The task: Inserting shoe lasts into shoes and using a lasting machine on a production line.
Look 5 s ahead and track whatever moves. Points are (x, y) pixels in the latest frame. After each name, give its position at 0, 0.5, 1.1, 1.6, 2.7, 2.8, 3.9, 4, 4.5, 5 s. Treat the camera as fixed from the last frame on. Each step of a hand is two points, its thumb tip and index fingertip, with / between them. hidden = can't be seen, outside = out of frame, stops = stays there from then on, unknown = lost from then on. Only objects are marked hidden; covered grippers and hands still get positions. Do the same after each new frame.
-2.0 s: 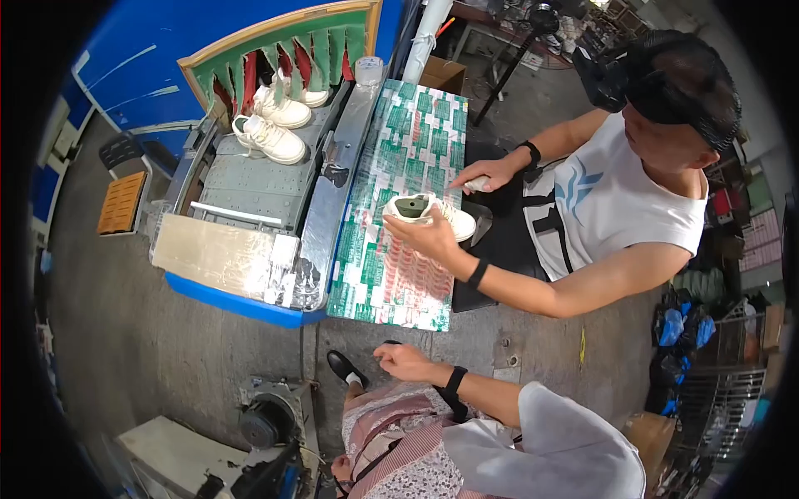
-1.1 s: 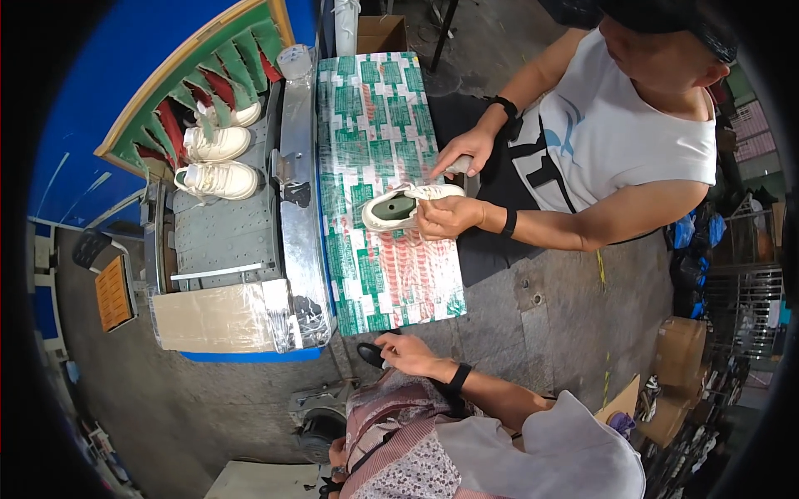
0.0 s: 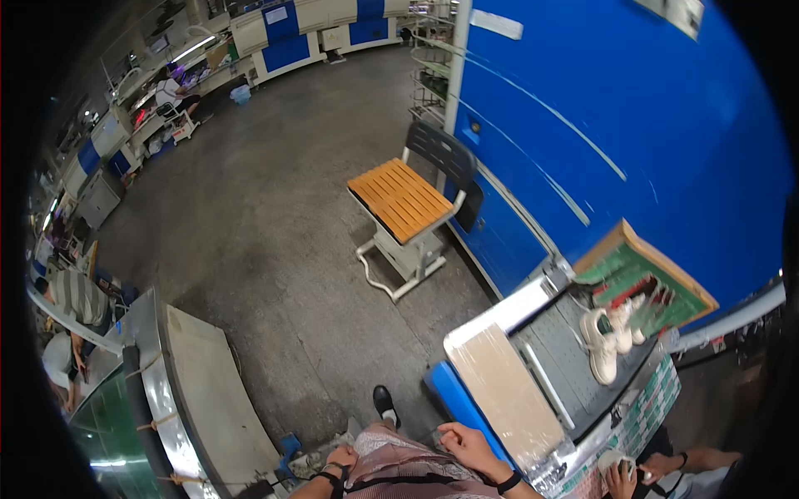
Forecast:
wire rack cart with green shelves: (432, 65) (432, 65) (432, 65) (432, 65) (432, 65) (432, 65) (454, 37) (453, 36) (459, 26) (487, 46)
left hand: (356, 455)/(351, 454) (306, 393)/(311, 400) (246, 274)/(247, 286) (264, 165)/(264, 168) (382, 63)/(383, 65) (385, 61)/(386, 63) (417, 38)/(415, 39) (416, 38)/(413, 39) (407, 37)/(404, 39) (412, 63)/(412, 67)
right hand: (443, 442)/(441, 431) (361, 311)/(362, 305) (322, 162)/(323, 161) (349, 134)/(355, 136) (411, 85)/(417, 88) (412, 86)/(417, 89) (371, 83)/(374, 89) (375, 81)/(378, 87) (428, 77)/(435, 81) (510, 78)/(525, 81)

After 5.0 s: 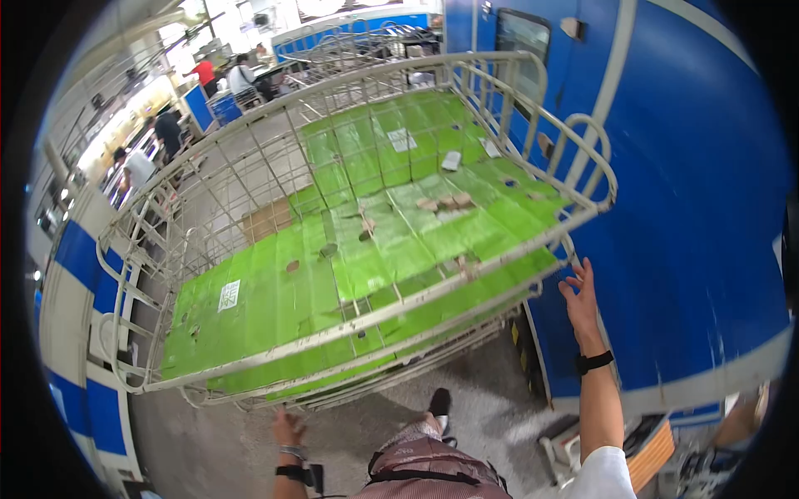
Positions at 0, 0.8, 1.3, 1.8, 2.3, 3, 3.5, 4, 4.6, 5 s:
wire rack cart with green shelves: (356, 237) (355, 257) (340, 247) (329, 240) (334, 246) (339, 267) (285, 366) (278, 351) (287, 362) (294, 364)
left hand: (284, 410)/(287, 408) (366, 361)/(377, 367) (365, 358)/(360, 360) (454, 285)/(443, 300) (455, 265)/(447, 283) (465, 245)/(459, 250) (454, 273)/(447, 281) (425, 268)/(421, 281) (417, 268)/(411, 279) (408, 263)/(402, 272)
right hand: (565, 285)/(587, 261) (556, 217)/(549, 213) (544, 213)/(537, 208) (522, 189)/(515, 193) (505, 178)/(499, 185) (481, 201)/(475, 206) (311, 132)/(295, 136) (241, 193)/(232, 211) (219, 211)/(198, 212) (205, 233)/(185, 231)

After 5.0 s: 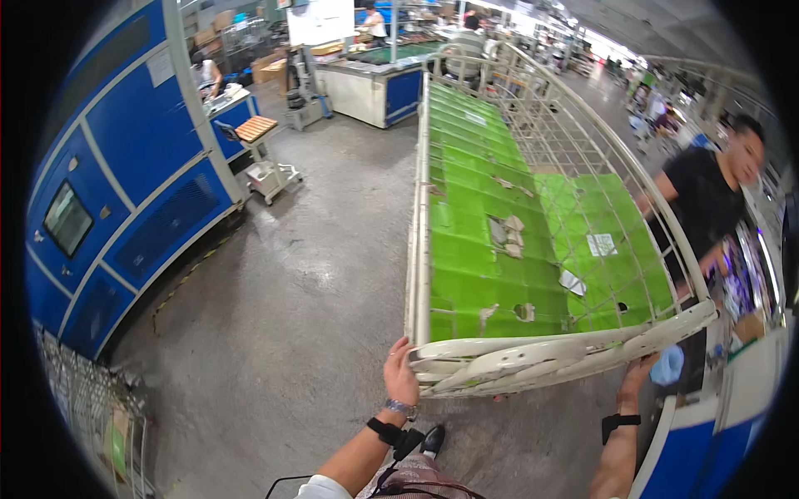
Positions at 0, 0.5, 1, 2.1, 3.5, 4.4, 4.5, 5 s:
wire rack cart with green shelves: (531, 231) (534, 225) (541, 221) (530, 207) (477, 277) stops
green shoe last: hidden hidden hidden hidden hidden (452, 272) (447, 269) (381, 207)
left hand: (410, 353)/(417, 347) (417, 345)/(423, 341) (425, 347)/(437, 344) (417, 329)/(421, 332) (302, 233)/(303, 234) (262, 227)/(267, 226) stops
right hand: (640, 346)/(658, 338) (636, 337)/(656, 327) (633, 329)/(656, 318) (620, 328)/(640, 320) (361, 339)/(366, 342) (451, 266)/(459, 281) (440, 266)/(448, 279) (361, 214)/(380, 215)

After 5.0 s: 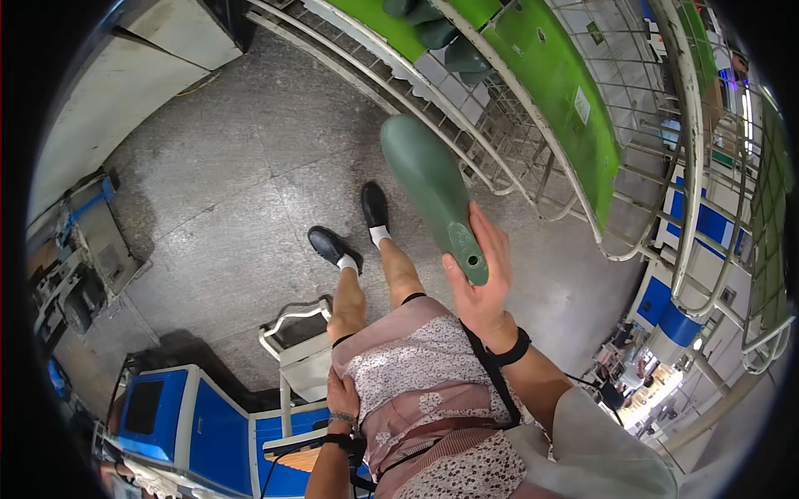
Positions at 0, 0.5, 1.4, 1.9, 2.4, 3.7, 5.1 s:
green shoe last: (433, 193) (455, 162) hidden hidden hidden hidden hidden
white sneaker: hidden hidden hidden (130, 451) (130, 451) (123, 472) hidden
white sneaker: hidden hidden hidden (117, 441) (117, 441) (107, 456) hidden
right hand: (453, 257)/(480, 214) (469, 232)/(501, 186) (519, 123)/(524, 129) (360, 157)/(356, 149) (117, 331)/(117, 326) (97, 445)/(96, 444) unknown

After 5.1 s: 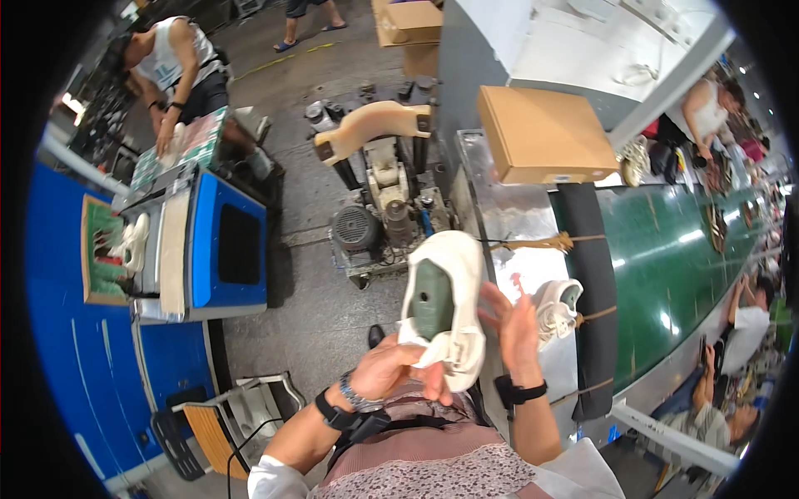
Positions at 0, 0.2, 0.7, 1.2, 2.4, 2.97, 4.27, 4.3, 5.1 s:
white sneaker: (447, 309) (462, 297) (425, 235) (409, 241) (411, 302) (372, 369) (525, 263) stops
white sneaker: (553, 312) (553, 312) (553, 312) (553, 312) (553, 312) (553, 312) (543, 324) (541, 323) (413, 223)
green shoe last: (431, 299) (429, 271) hidden hidden (399, 227) (464, 258) hidden hidden hidden
green shoe last: (569, 296) (569, 296) (569, 296) (569, 296) (569, 296) (569, 296) (548, 295) (540, 292) hidden
left hand: (419, 348)/(433, 373) (413, 305)/(424, 342) (401, 231)/(408, 222) (389, 250)/(391, 239) (397, 316)/(418, 312) (335, 378)/(338, 366) (537, 333)/(537, 323) (535, 330)/(537, 318) (391, 222)/(434, 211)
right hand: (534, 304)/(516, 279) (502, 292)/(465, 275) (427, 226)/(451, 178) (398, 244)/(411, 184) (484, 276)/(463, 252) (487, 272)/(434, 247) (550, 342)/(568, 321) (546, 341)/(572, 317) (385, 212)/(415, 153)

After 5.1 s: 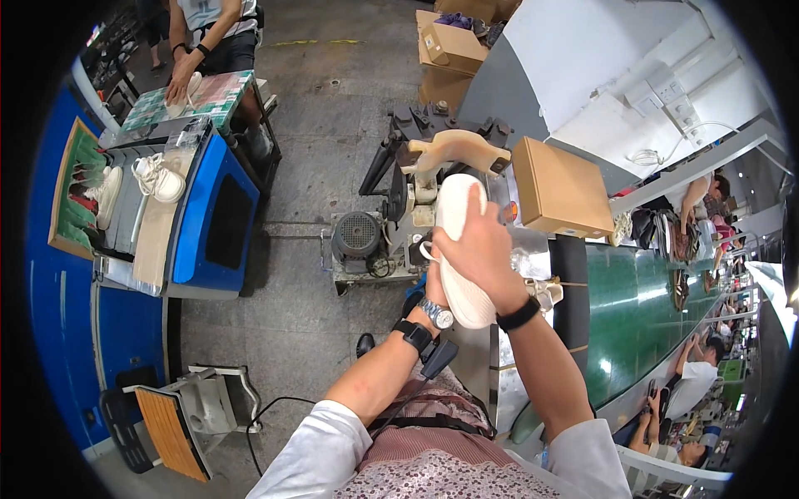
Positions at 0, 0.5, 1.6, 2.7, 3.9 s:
white sneaker: (539, 294) (539, 294) (539, 294) (601, 339) (630, 340)
white sneaker: (463, 249) (463, 266) (388, 351) (582, 369) (616, 350)
green shoe last: hidden hidden (441, 253) (536, 408) (552, 388)
left hand: (433, 243)/(470, 241) (426, 259)/(467, 260) (365, 352)/(375, 333) (561, 370)/(574, 344) (299, 400)/(293, 396)
right hand: (446, 234)/(484, 189) (443, 259)/(497, 220) (431, 258)/(437, 229) (523, 418)/(540, 416) (445, 293)/(459, 268)

